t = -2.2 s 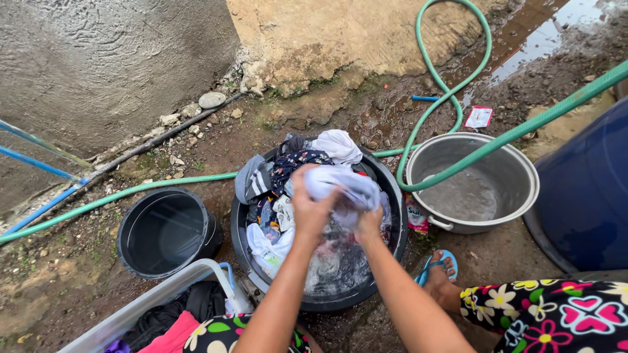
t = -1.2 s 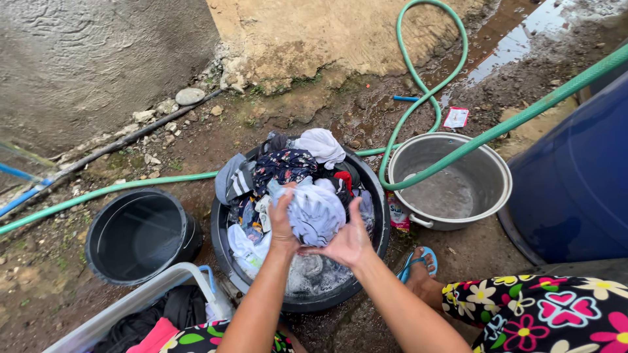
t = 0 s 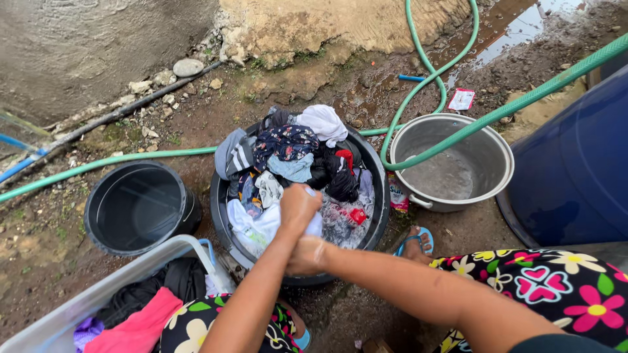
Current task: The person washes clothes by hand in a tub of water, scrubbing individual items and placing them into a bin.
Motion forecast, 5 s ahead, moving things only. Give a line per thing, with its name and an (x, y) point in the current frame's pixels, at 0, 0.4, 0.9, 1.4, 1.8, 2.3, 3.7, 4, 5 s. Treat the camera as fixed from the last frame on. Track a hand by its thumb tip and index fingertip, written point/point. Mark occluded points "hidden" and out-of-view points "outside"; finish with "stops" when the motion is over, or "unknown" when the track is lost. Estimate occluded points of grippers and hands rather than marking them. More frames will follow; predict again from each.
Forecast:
white garment with black print: (311, 218) (260, 202) (134, 283) stops
light gray patterned garment: hidden hidden hidden (322, 227) (257, 215) (280, 208) (287, 178) (291, 185) (245, 211)
left hand: (317, 191)/(312, 196) (238, 169)/(230, 175) (199, 238)/(160, 222) (294, 219)/(279, 202) (289, 179)/(284, 173) (279, 186)/(270, 179) (297, 172)/(282, 155) (292, 164)/(284, 163) (241, 183)/(212, 183)
right hand: (289, 267)/(282, 262) (287, 233)/(279, 232) (304, 259)/(294, 252) (319, 246)/(317, 234) (310, 170)/(307, 175) (310, 204)/(310, 193) (346, 169)/(323, 184) (323, 171)/(289, 177) (241, 240)/(251, 228)

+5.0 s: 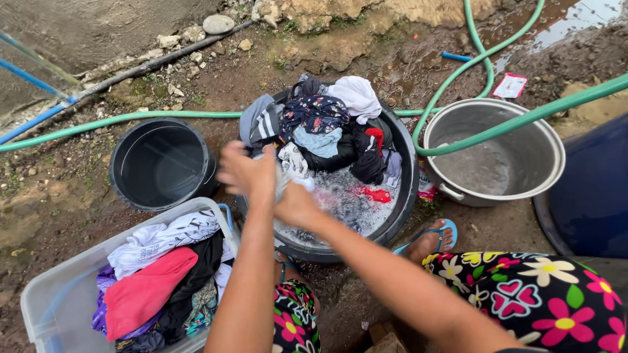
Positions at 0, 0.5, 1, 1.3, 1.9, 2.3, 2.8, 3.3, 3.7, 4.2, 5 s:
light gray patterned garment: (279, 181) (219, 285) stops
navy blue garment: (351, 212) (351, 212) (335, 208) (368, 172) (324, 188) (335, 182) (371, 159) (336, 189) (342, 168) (363, 166) (308, 141)
left hand: (270, 151)/(241, 148) (298, 166)/(280, 149) (314, 179)/(320, 167) (326, 169)/(330, 154) (321, 187)/(309, 172) (312, 194)/(309, 177) (322, 195)/(316, 162) (323, 198)/(314, 179) (320, 205)/(313, 160) (358, 189)/(336, 163) (256, 147)/(289, 129)
right hand: (265, 209)/(275, 198) (335, 234)/(337, 233) (347, 191)/(347, 189) (391, 124)/(392, 127) (339, 219)/(338, 211) (334, 160)/(343, 162) (391, 142)/(398, 102) (345, 231)/(339, 220) (336, 139)/(342, 128) (405, 176)/(420, 148) (331, 137)/(324, 119)

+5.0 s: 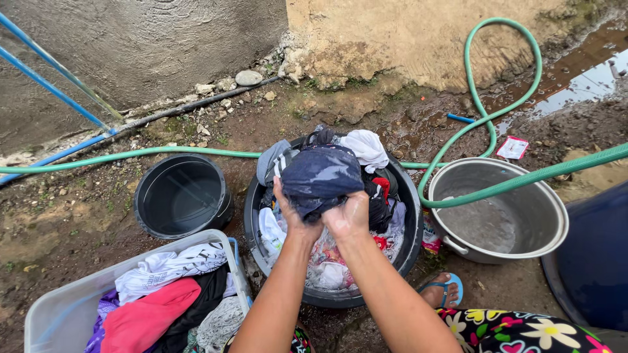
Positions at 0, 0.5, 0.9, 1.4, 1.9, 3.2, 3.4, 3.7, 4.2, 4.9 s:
navy blue garment: (322, 179) (326, 201) (339, 207) (339, 245) (256, 233) (210, 334) stops
red garment with small print: (379, 242) (379, 242) (379, 242) (379, 242) (379, 242) (378, 239) (378, 238) (371, 243) (362, 218) (335, 228)
small grayish white cloth: (332, 275) (332, 275) (332, 275) hidden hidden (339, 216) (350, 228) (353, 237) stops
left hand: (274, 181)/(304, 167) (298, 174)/(310, 162) (319, 178)/(336, 186) (353, 220)/(339, 218) (243, 200)/(226, 201) (324, 222)/(309, 205) (330, 225)/(319, 210) (339, 231)/(330, 215) (343, 238)/(338, 218) (326, 248)/(321, 218)
right hand: (341, 176)/(336, 161) (375, 196)/(329, 200) (351, 221)/(351, 204) (319, 288)/(310, 279) (300, 246)/(307, 224) (365, 238)/(366, 224) (374, 265)/(368, 253) (370, 239)/(366, 231) (364, 185)/(361, 184) (328, 214)/(342, 212)

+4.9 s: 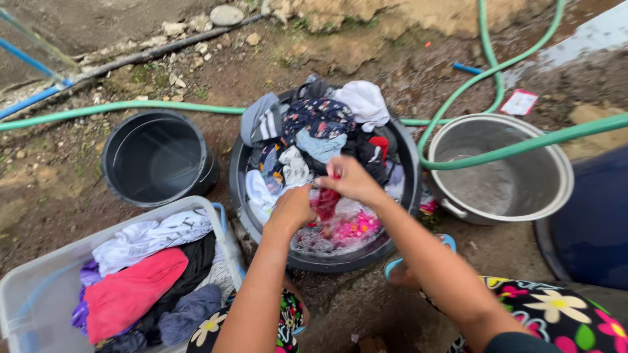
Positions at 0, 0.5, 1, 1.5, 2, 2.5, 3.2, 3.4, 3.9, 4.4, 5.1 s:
red garment with small print: (327, 199) (425, 166) (339, 181) (338, 189) (310, 187) (247, 209) (162, 308) stops
pink garment with orange dots: (356, 227) (356, 227) (356, 227) (356, 227) (356, 227) (356, 227) (347, 235) (353, 226) (323, 195) (328, 217) (367, 161)
left hand: (316, 220)/(311, 187) (352, 178)/(343, 149) (305, 145)/(313, 148) (314, 148)/(318, 153) (288, 152)/(295, 156) (241, 141)/(215, 126) (301, 166)/(292, 155) (308, 176)/(295, 172) (303, 180)/(291, 175) (311, 206)/(305, 185) (324, 144)/(329, 125)
right hand: (319, 183)/(334, 181) (538, 92)/(515, 112) (358, 160)/(337, 159) (323, 211)/(319, 161) (308, 202)/(317, 184) (230, 223)/(230, 209) (352, 227)/(355, 231) (348, 199)/(352, 207) (325, 185)/(328, 185) (337, 185)/(339, 190) (422, 167)/(409, 172)

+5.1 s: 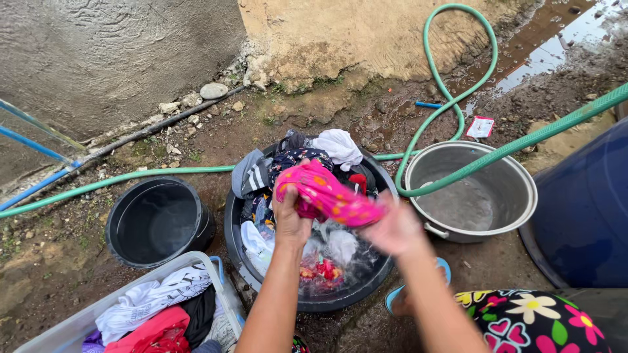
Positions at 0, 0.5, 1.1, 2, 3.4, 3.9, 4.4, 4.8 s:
pink garment with orange dots: (327, 194) (310, 213) (288, 220) outside stops
red multicolor floral garment: (320, 272) (320, 272) (320, 272) (320, 272) (322, 262) (371, 162) (313, 202) (308, 216)
left hand: (291, 185)/(295, 168) (303, 182)/(302, 181) (277, 192)/(281, 201) (257, 204)/(246, 190) (289, 220)/(283, 213) (343, 222)/(339, 196) (286, 178)/(288, 176) (291, 177)/(301, 184)
right hand: (383, 193)/(374, 199) (314, 229)/(300, 212) (285, 239)/(296, 232) (335, 281)/(341, 270) (320, 241)/(317, 243) (421, 101)/(417, 90) (338, 191)/(309, 195) (313, 184)/(296, 204)

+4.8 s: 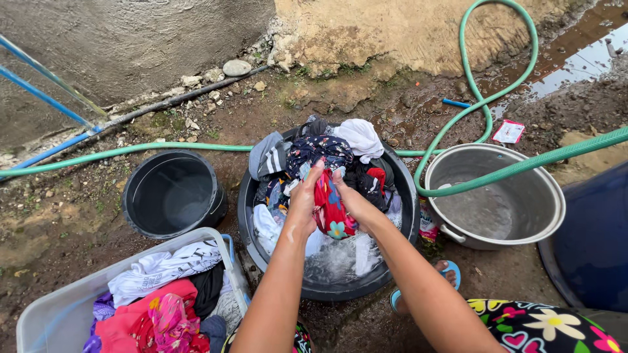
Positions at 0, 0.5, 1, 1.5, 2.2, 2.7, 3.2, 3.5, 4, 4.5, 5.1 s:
red multicolor floral garment: (332, 206) (326, 203) (292, 206) (152, 305) stops
small grayish white cloth: (365, 253) (365, 253) (350, 251) (342, 250) (319, 236) (325, 237) (351, 227) (368, 210) (337, 233) (336, 239) (367, 182)
left hand: (317, 165)/(327, 173) (319, 170)/(320, 173) (277, 174)/(282, 182) (208, 239)/(160, 226) (278, 208)/(259, 195) (283, 207)/(266, 193) (323, 215)/(319, 199) (348, 212)/(345, 208) (335, 220)/(329, 208) (322, 232)/(317, 217) (360, 214)/(353, 174)
right hand: (338, 174)/(317, 192) (322, 239)/(323, 224) (283, 230)/(298, 226) (345, 251)/(350, 239) (309, 208)/(303, 191) (327, 246)/(332, 241) (373, 218)/(377, 221) (379, 201)/(384, 193) (347, 231)/(352, 224) (346, 252)/(356, 254) (401, 177)/(392, 165)

